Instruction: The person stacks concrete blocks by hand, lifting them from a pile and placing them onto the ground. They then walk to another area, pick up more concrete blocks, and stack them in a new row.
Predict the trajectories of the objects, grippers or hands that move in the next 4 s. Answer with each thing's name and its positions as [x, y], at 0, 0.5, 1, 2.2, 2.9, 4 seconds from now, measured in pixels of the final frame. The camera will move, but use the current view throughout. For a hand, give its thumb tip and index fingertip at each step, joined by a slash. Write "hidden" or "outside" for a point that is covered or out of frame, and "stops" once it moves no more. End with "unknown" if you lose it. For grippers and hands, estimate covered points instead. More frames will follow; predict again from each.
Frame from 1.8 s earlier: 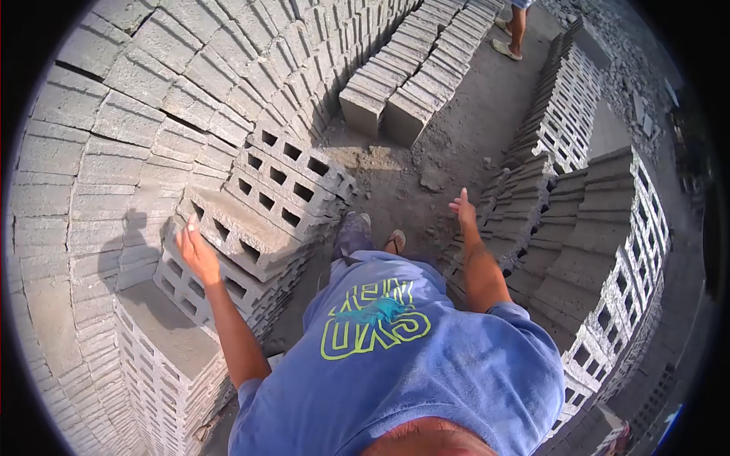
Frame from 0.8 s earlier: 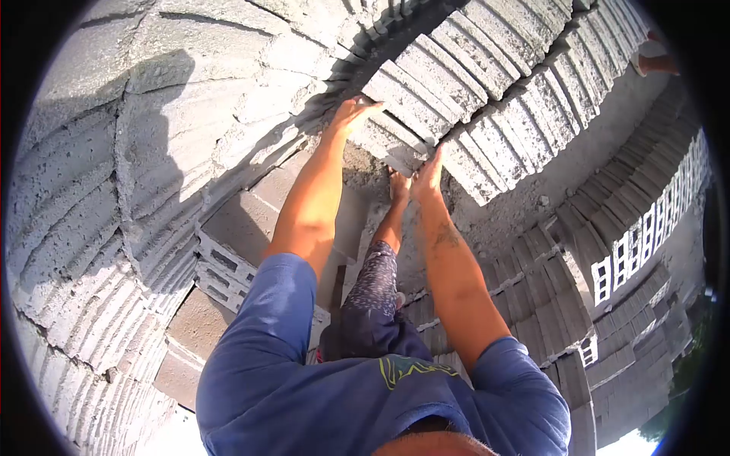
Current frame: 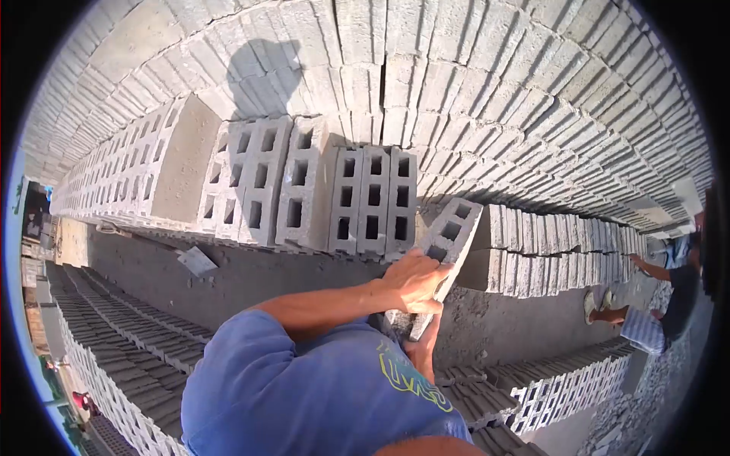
gray hollow concrete block: [439, 256] [223, 176] [186, 190] [190, 151] stops
gray hollow concrete block: [484, 271] [484, 271] [484, 271] [484, 271] [484, 271] [468, 287]
left hand: [435, 303]/[448, 268] [212, 285]/[197, 242] [164, 265]/[158, 240] [168, 195]/[161, 181] [504, 248]/[499, 245] [476, 272]/[474, 265]
right hand: [440, 306]/[422, 296] [259, 248]/[247, 245] [180, 274]/[188, 235] [356, 315]/[370, 313] [505, 334]/[486, 332] [477, 305]/[468, 309]

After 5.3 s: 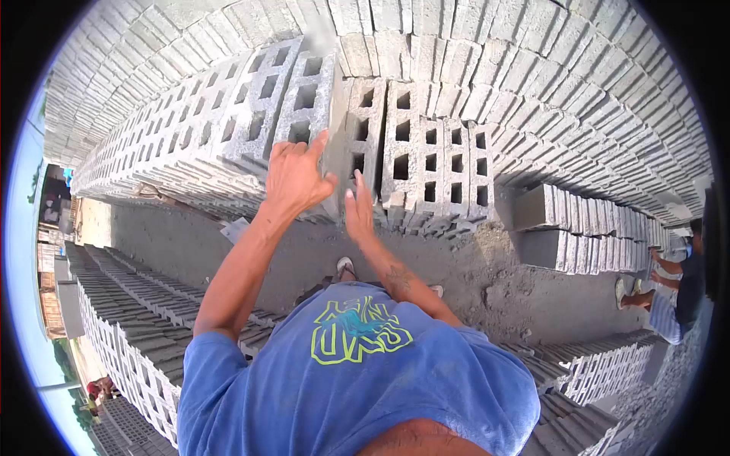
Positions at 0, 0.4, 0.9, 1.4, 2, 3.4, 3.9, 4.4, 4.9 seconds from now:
gray hollow concrete block: [310, 120] [311, 128] [312, 108] [301, 93] stops
gray hollow concrete block: [534, 206] [534, 206] [534, 206] [534, 206] [534, 206] [552, 244] [412, 125] [349, 117] [350, 96]
left hand: [333, 174]/[330, 132] [302, 201]/[300, 166] [309, 147]/[310, 114] [386, 98]/[380, 84] [561, 176]/[551, 181] [586, 245]/[576, 218] [523, 192]/[523, 142] [357, 196]/[359, 155] [359, 158]/[357, 122]
right hand: [351, 194]/[358, 177] [302, 205]/[320, 177] [303, 159]/[326, 130] [543, 280]/[535, 280] [567, 279]/[546, 280] [578, 289]/[568, 278] [482, 208]/[464, 188] [341, 199]/[366, 166] [348, 185]/[372, 138]

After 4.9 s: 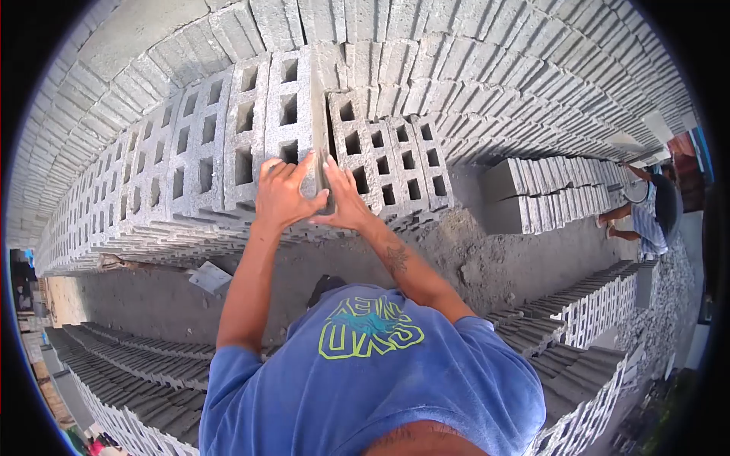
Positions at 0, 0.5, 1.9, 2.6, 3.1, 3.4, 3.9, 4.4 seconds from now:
gray hollow concrete block: [510, 215] [510, 215] [510, 215] [507, 230] [506, 238] [513, 257] [440, 159] [343, 128]
left hand: [323, 191]/[313, 154] [315, 154]/[315, 143] [534, 201]/[527, 199] [523, 221]/[517, 206] [519, 219]/[506, 214] [531, 244]/[515, 230] [496, 224]/[495, 175] [377, 203]/[377, 160]
right hand: [315, 216]/[328, 164] [499, 296]/[495, 300] [534, 264]/[522, 270] [523, 240]/[511, 246] [521, 249]/[512, 261] [535, 282]/[526, 281] [485, 238]/[467, 219] [389, 201]/[370, 179]

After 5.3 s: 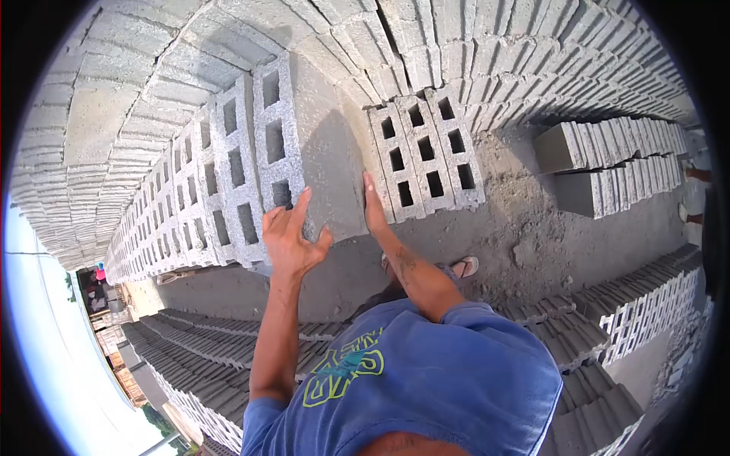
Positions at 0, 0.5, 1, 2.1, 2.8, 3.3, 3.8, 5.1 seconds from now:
gray hollow concrete block: [557, 148] [557, 148] [557, 148] [560, 149] [553, 173] [550, 194] [516, 225] [453, 148]
left hand: [322, 230]/[309, 191] [323, 218]/[303, 186] [543, 131]/[531, 112] [591, 151]/[578, 142] [574, 161]/[566, 147] [569, 189]/[562, 176] [565, 252]/[565, 215] [485, 200]/[478, 189]
right hand: [360, 183]/[357, 174] [522, 235]/[516, 237] [581, 298]/[574, 300] [645, 240]/[639, 244] [636, 248]/[632, 251] [608, 183]/[606, 180] [535, 193]/[531, 195] [534, 196]/[535, 187]

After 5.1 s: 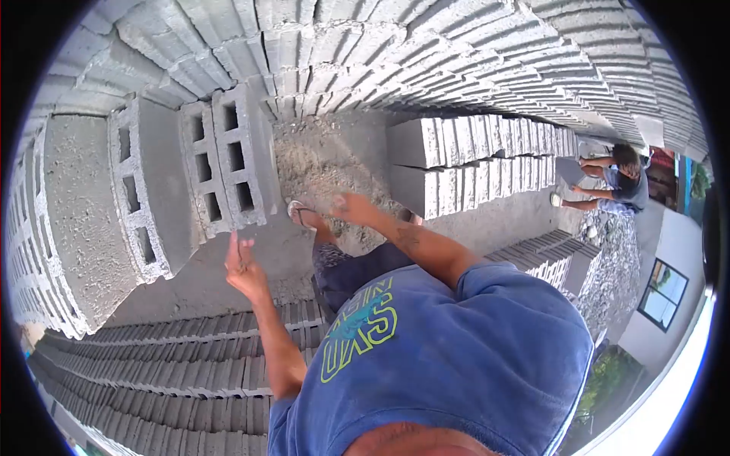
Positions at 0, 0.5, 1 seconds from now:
gray hollow concrete block: [416, 192] [426, 196] [403, 207]
left hand: [244, 245]/[236, 233] [444, 178]/[437, 167] [432, 202]/[421, 187]
right hand: [330, 213]/[336, 200] [466, 208]/[456, 216] [429, 226]/[419, 229]

